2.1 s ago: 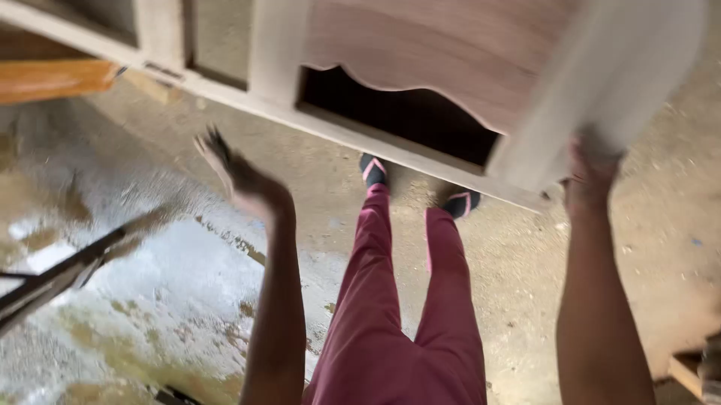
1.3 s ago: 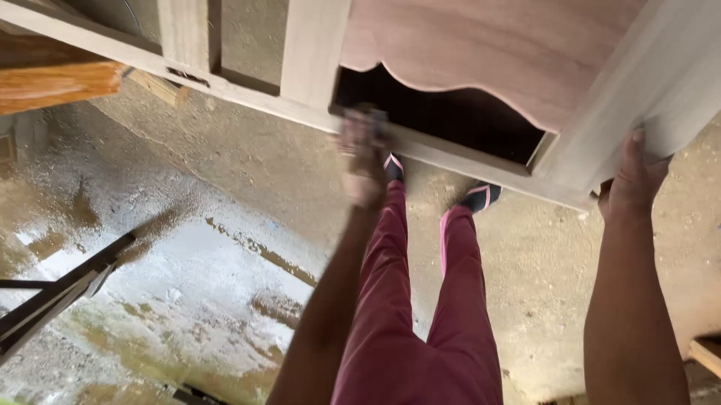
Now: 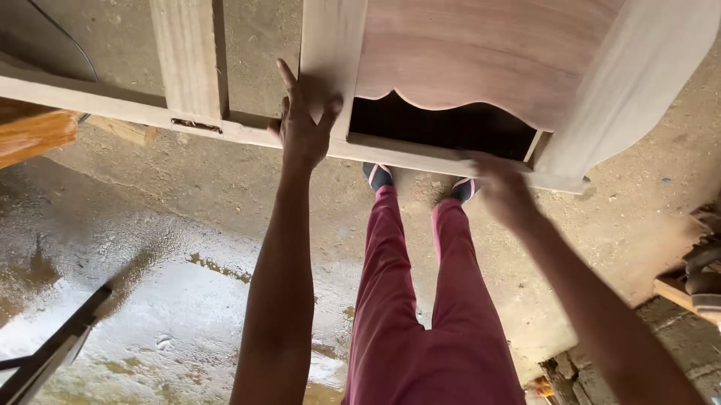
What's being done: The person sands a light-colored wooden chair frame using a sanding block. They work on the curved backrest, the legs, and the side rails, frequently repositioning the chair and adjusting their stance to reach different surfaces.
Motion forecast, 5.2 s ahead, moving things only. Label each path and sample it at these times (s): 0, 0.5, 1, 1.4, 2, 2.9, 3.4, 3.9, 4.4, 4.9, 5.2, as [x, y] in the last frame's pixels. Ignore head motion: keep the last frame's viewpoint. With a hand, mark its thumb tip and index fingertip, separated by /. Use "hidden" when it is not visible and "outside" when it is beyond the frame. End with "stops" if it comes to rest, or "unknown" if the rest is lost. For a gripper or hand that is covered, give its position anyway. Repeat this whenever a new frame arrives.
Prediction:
light wooden chair back frame: [377, 51] [374, 48] [376, 46] [380, 47] [382, 33] outside outside outside outside outside outside
dark sandpaper pad: [471, 161] [437, 153] [377, 144] [371, 151] [612, 223] [542, 180] [519, 182] [531, 187] [577, 185] [580, 187] [550, 179]
left hand: [340, 101]/[278, 64] [335, 105]/[288, 64] [339, 100]/[289, 61] [340, 107]/[294, 64] [339, 109]/[290, 70] [417, 36]/outside stops
right hand: [479, 183]/[459, 167] [453, 175]/[422, 150] [397, 156]/[375, 138] [390, 149]/[381, 126] [594, 223]/[622, 211] [539, 182]/[570, 176] [512, 189]/[541, 176] [517, 199]/[541, 185] [553, 187]/[575, 176] [583, 183]/[585, 177] [549, 181]/[545, 177]

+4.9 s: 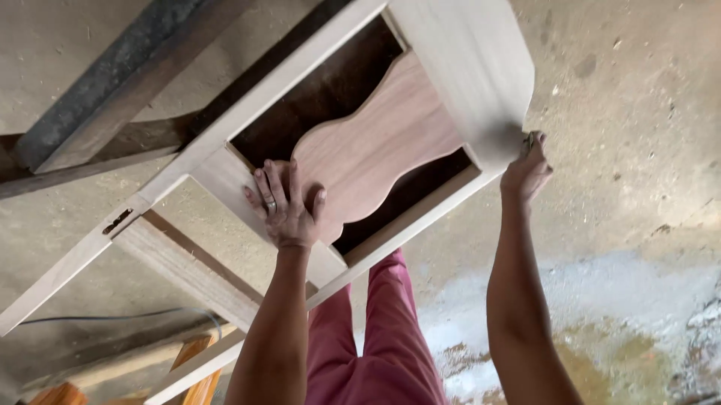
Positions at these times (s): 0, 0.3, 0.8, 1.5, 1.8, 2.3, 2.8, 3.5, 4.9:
light wooden chair back frame: [287, 191] [288, 189] [290, 187] [289, 187] [292, 188] [301, 189] [297, 208] [302, 217] [290, 233]
dark sandpaper pad: [531, 142] [500, 160] [513, 152] [492, 173] [538, 138] [548, 138] [363, 235] [366, 260] [474, 192]
left hand: [323, 188]/[294, 158] [322, 188]/[293, 158] [323, 188]/[294, 158] [323, 187]/[294, 158] [325, 187]/[296, 158] [327, 187]/[296, 158] [325, 210]/[268, 183] [326, 218]/[276, 194] [299, 238]/[257, 229]
right hand: [528, 140]/[528, 130] [500, 163]/[495, 160] [505, 158]/[507, 144] [490, 179]/[503, 160] [532, 146]/[521, 143] [552, 136]/[542, 135] [380, 244]/[355, 232] [390, 260]/[364, 255] [485, 205]/[460, 192]

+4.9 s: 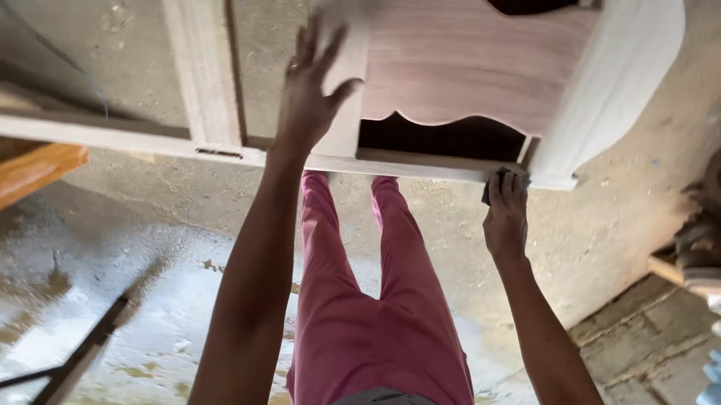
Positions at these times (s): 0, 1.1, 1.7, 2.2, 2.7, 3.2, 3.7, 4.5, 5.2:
light wooden chair back frame: [372, 62] [335, 55] [315, 88] [312, 88] [310, 78] [303, 82] [319, 74] [350, 35] [344, 20]
dark sandpaper pad: [504, 186] [343, 174] [326, 169] [319, 165] [265, 163] [286, 160] [259, 134] [293, 147] [316, 119]
left hand: [350, 84]/[335, 28] [207, 150]/[221, 133] [205, 158]/[207, 151] [200, 162]/[215, 138] [203, 154]/[208, 141] [199, 159]/[204, 146] [260, 143]/[271, 140] [296, 148]/[296, 132] [323, 147]/[310, 117]
right hand: [498, 203]/[496, 176] [358, 176]/[330, 178] [338, 170]/[308, 176] [334, 171]/[302, 175] [289, 166]/[258, 166] [314, 158]/[274, 154] [247, 142]/[260, 145] [405, 29]/outside [402, 26]/outside

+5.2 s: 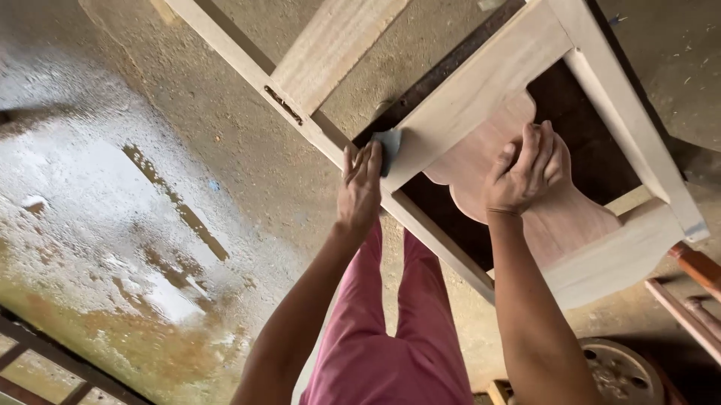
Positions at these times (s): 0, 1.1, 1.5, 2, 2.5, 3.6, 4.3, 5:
light wooden chair back frame: [479, 113] [471, 117] [473, 113] [475, 111] [479, 108] [478, 129] [468, 127] [470, 126]
dark sandpaper pad: [383, 150] [483, 79] [447, 110] [464, 95] [477, 90] [453, 130] [411, 193] [410, 186]
left hand: [370, 174]/[380, 145] [459, 98]/[479, 62] [432, 119]/[459, 94] [448, 107]/[474, 84] [451, 105]/[481, 78] [429, 151]/[450, 128] [388, 200]/[414, 187] [393, 193]/[419, 182]

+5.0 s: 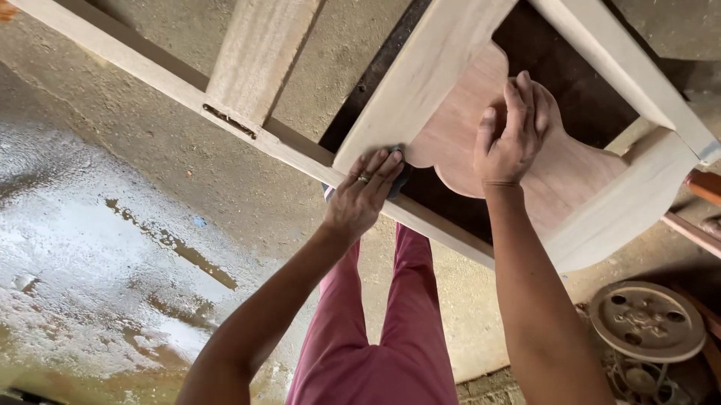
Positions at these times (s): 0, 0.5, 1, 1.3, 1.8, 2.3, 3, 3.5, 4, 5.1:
dark sandpaper pad: [390, 171] [369, 186] [438, 90] [489, 50] [415, 87] [454, 52] [459, 27] outside [463, 18] [524, 7]
left hand: [373, 184]/[399, 165] [357, 202]/[378, 180] [430, 110]/[453, 78] [475, 89]/[493, 54] [396, 114]/[418, 82] [419, 86]/[445, 54] [434, 65]/[468, 17] [414, 38]/outside [439, 48]/[472, 2] [497, 38]/outside
right hand: [494, 110]/[509, 85] [493, 106]/[512, 80] [507, 113]/[529, 82] [502, 106]/[533, 81] [505, 106]/[531, 84] [498, 106]/[531, 82] stops

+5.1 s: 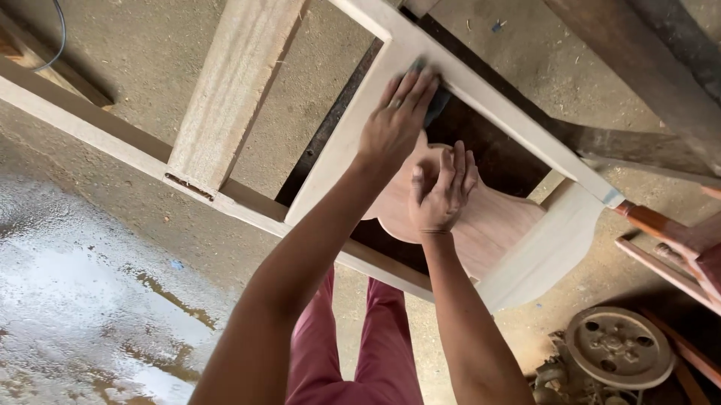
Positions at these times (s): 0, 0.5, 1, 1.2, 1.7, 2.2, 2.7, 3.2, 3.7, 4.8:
dark sandpaper pad: [428, 92] [408, 115] [421, 93] [414, 117] [430, 88] [397, 116] [410, 69] [391, 117] [398, 62] [375, 164]
left hand: [412, 114]/[433, 85] [401, 126]/[418, 97] [408, 115]/[424, 85] [400, 141]/[420, 109] [419, 110]/[436, 81] [387, 126]/[406, 96] [389, 96]/[409, 61] [376, 133]/[398, 101] [384, 86]/[390, 49] [365, 194]/[379, 161]

